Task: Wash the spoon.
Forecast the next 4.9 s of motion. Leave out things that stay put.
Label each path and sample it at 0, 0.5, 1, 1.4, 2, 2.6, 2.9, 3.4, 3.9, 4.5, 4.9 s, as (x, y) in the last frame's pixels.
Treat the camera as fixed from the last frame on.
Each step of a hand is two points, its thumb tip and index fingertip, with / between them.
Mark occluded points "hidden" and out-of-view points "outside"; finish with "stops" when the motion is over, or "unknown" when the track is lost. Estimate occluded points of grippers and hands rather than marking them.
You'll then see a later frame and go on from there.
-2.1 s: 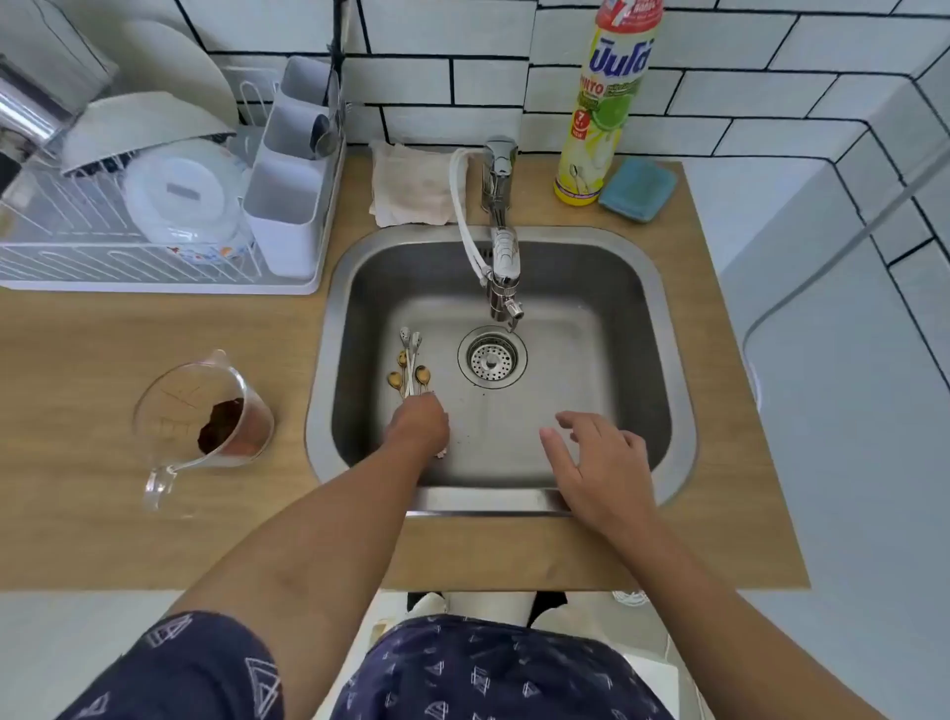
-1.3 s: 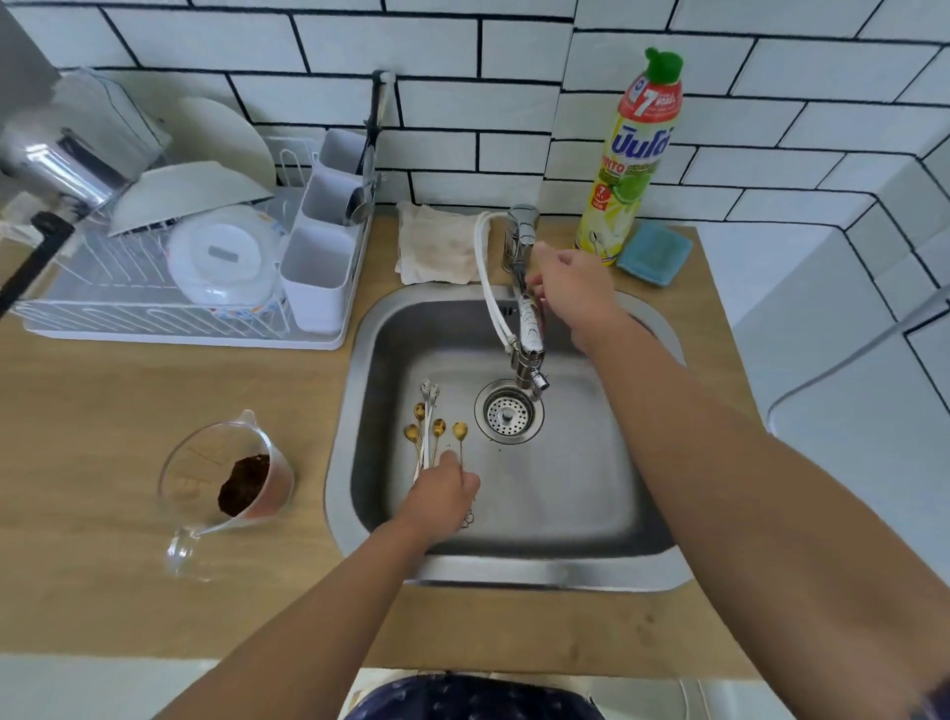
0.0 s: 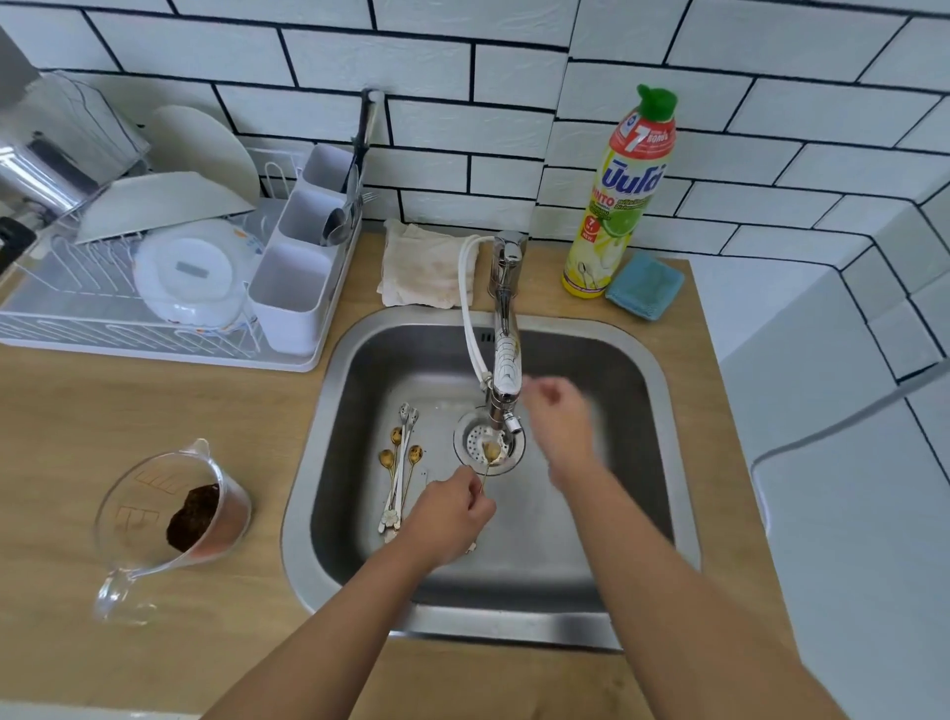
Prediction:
small gold spoon with flower handle: (481, 487) (469, 493) (473, 488) (468, 477) (473, 479) (467, 478) stops
left hand: (481, 493)/(474, 499) (467, 498)/(466, 506) (467, 497)/(467, 503) (465, 490)/(462, 494) (469, 489)/(465, 493) (461, 483)/(466, 508) (464, 479)/(467, 505) (452, 482)/(457, 509) stops
right hand: (522, 383)/(527, 388) (482, 451)/(472, 456) (489, 440)/(476, 454) (473, 446)/(468, 445) (479, 438)/(476, 445) (476, 443)/(476, 446) (482, 431)/(475, 450) (478, 439)/(469, 443) (487, 437)/(473, 444) (482, 442)/(470, 452) (482, 444)/(469, 448)

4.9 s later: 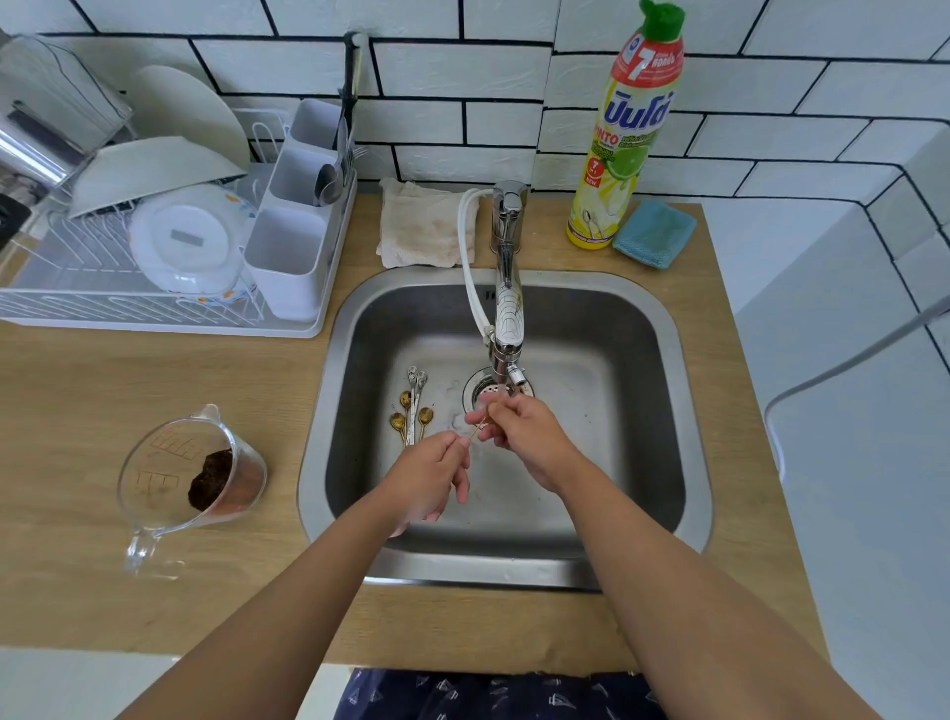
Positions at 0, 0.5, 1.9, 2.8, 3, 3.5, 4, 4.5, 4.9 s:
small gold spoon with flower handle: (472, 436) (481, 434) (543, 393) (535, 387) (527, 385) (534, 385) (530, 380) (498, 405) (489, 421)
left hand: (463, 438)/(466, 468) (469, 437)/(472, 469) (504, 401)/(516, 404) (502, 409)/(514, 421) (497, 391)/(503, 427) (502, 409)/(500, 408) (507, 404)/(520, 417) (474, 424)/(484, 440) (474, 433)/(476, 451)
right hand: (489, 401)/(476, 406) (469, 407)/(466, 415) (558, 374)/(546, 379) (547, 364)/(548, 372) (533, 362)/(535, 372) (547, 362)/(548, 370) (536, 366)/(532, 371) (486, 401)/(488, 400) (478, 412)/(479, 416)

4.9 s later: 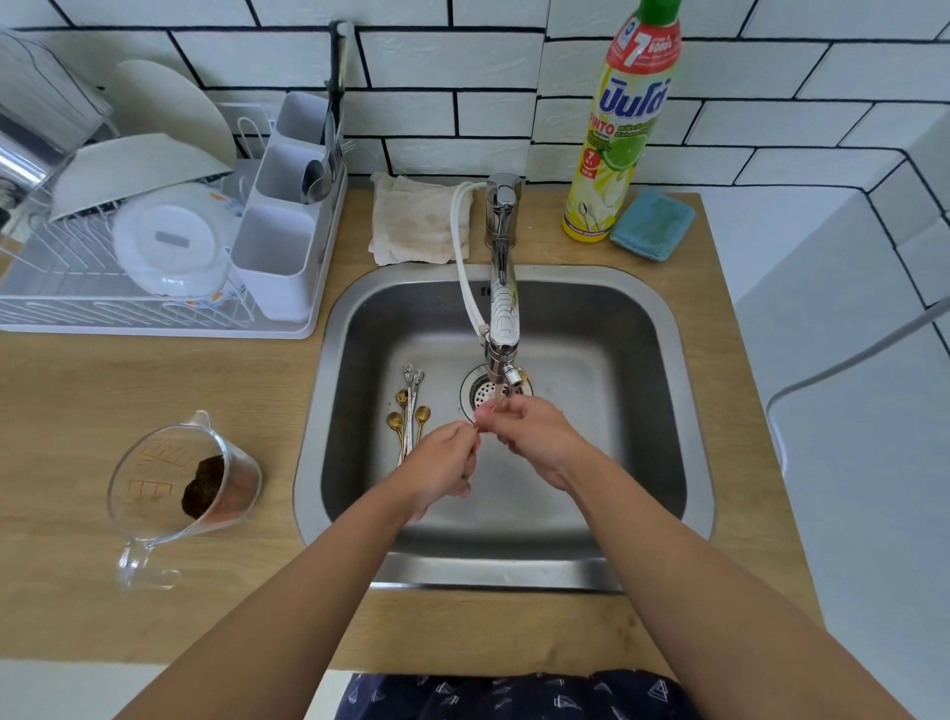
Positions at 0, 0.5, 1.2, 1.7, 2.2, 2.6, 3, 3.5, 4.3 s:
right hand: (475, 411)/(477, 415) (499, 388)/(492, 405) (487, 398)/(484, 409) (497, 386)/(492, 402) (485, 397)/(483, 405) (462, 428)/(469, 423) (478, 405)/(488, 401) (485, 398)/(482, 408) (490, 395)/(486, 415)

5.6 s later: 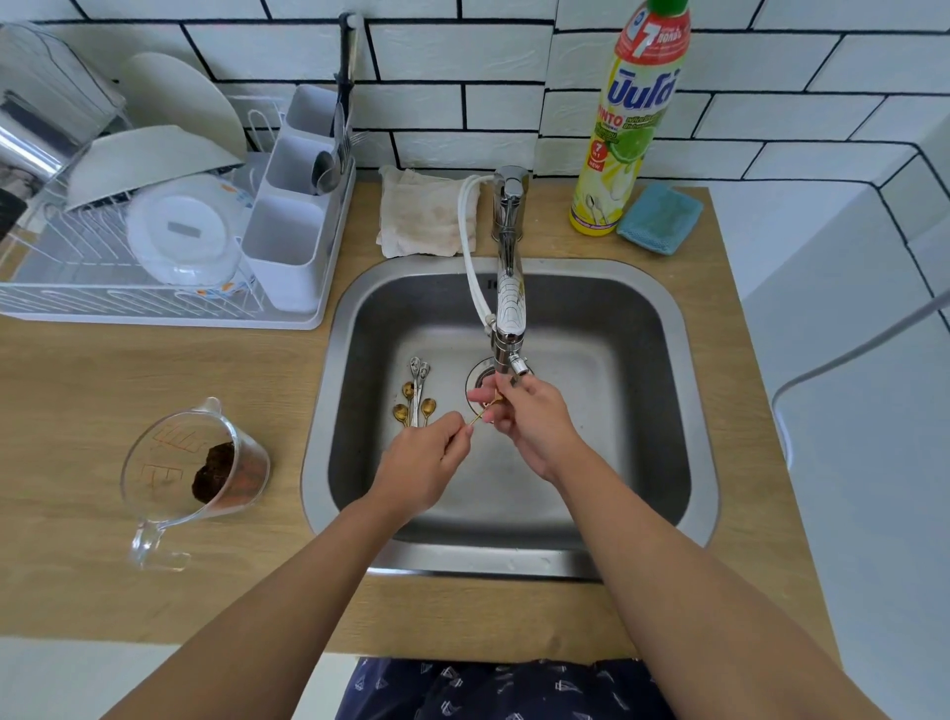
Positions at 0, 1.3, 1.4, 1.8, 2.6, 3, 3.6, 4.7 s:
small gold spoon with flower handle: (477, 420) (478, 423) (479, 425) (480, 417) (546, 375) (536, 378) stops
left hand: (467, 426)/(453, 447) (471, 436)/(478, 464) (471, 437)/(478, 465) (474, 421)/(474, 455) (522, 381)/(520, 410) (518, 388)/(508, 421) (511, 380)/(520, 412) (507, 388)/(513, 411)
right hand: (497, 377)/(484, 385) (480, 394)/(482, 401) (504, 377)/(487, 399) (493, 383)/(478, 405) (557, 361)/(543, 367) (545, 362)/(532, 368) (543, 357)/(539, 365) (541, 358)/(540, 366)

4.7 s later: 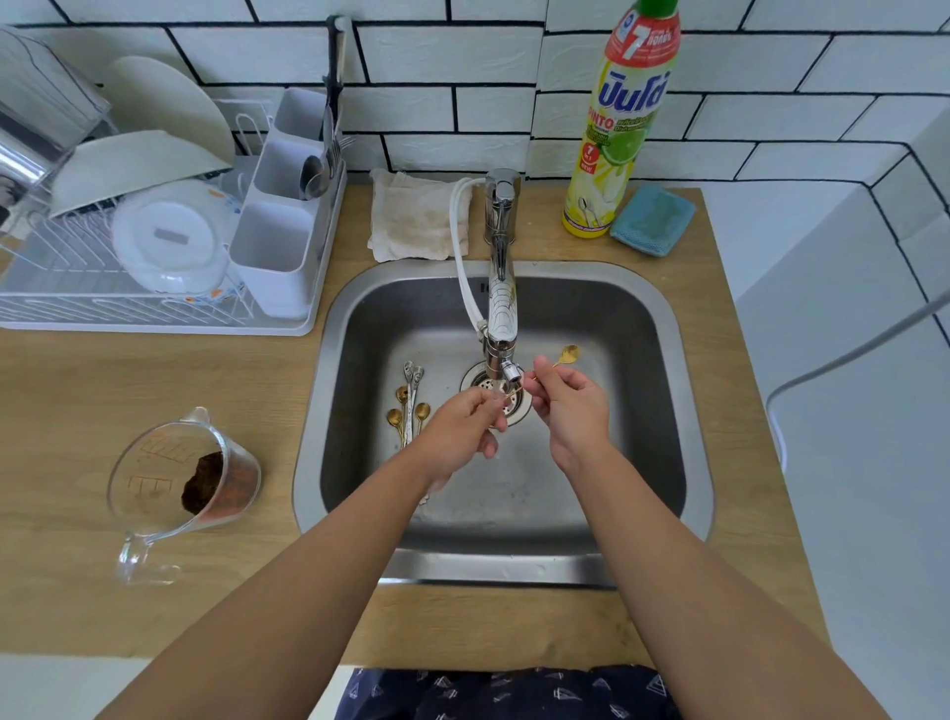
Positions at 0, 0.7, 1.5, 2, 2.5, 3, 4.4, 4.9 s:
small gold spoon with flower handle: (530, 379) (539, 390) (562, 407) (557, 411) (537, 407) (525, 413) (519, 416) (525, 403)
small gold spoon with flower handle: (419, 430) (419, 430) (407, 437) (468, 433) (489, 442) (478, 446) (477, 432) (478, 429)
left hand: (500, 393)/(507, 416) (530, 424)/(513, 455) (405, 432)/(398, 427) (475, 414)/(467, 425) (495, 434)/(502, 454) (486, 430)/(494, 455) (475, 423)/(476, 453) (477, 422)/(477, 450)
right hand: (535, 362)/(534, 370) (550, 364)/(534, 380) (556, 373)/(545, 380) (532, 383)/(530, 385) (509, 387)/(502, 400) (496, 393)/(489, 403) (476, 400)/(477, 393) (503, 377)/(484, 388)

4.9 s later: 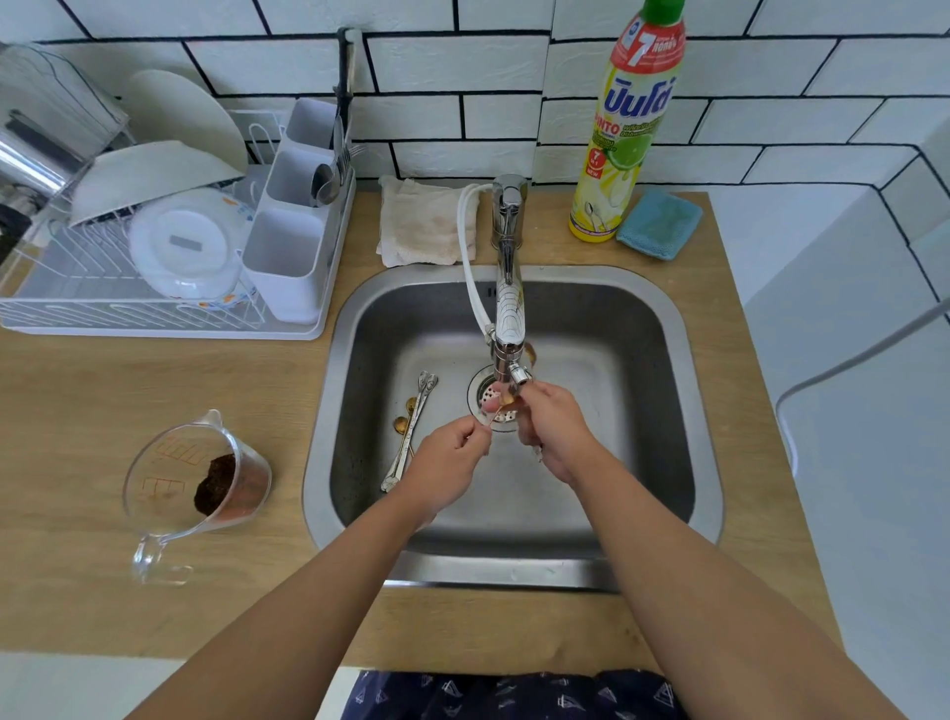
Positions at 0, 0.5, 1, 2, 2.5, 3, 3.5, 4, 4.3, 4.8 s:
small gold spoon with flower handle: (533, 407) (526, 417) (527, 414) (570, 401) (573, 400) (573, 386) (567, 384) (559, 387) (568, 380) (541, 402)
small gold spoon with flower handle: (487, 432) (483, 444) (486, 442) (534, 386) (539, 385) (533, 374) (531, 375) (525, 377) (531, 371) (510, 397)
left hand: (485, 425)/(485, 454) (486, 428)/(489, 458) (493, 429)/(495, 460) (525, 385)/(510, 409) (511, 394)/(518, 404) (508, 391)/(512, 419) (515, 389)/(507, 414) (503, 383)/(495, 422) (514, 388)/(506, 423) (496, 410)/(504, 428)
right hand: (511, 381)/(492, 392) (484, 402)/(485, 407) (508, 382)/(493, 401) (541, 374)/(538, 385) (546, 370)/(542, 384) (539, 357)/(541, 373) (530, 359)/(532, 378) (520, 365)/(528, 378) (526, 356)/(532, 374) (495, 391)/(502, 397)

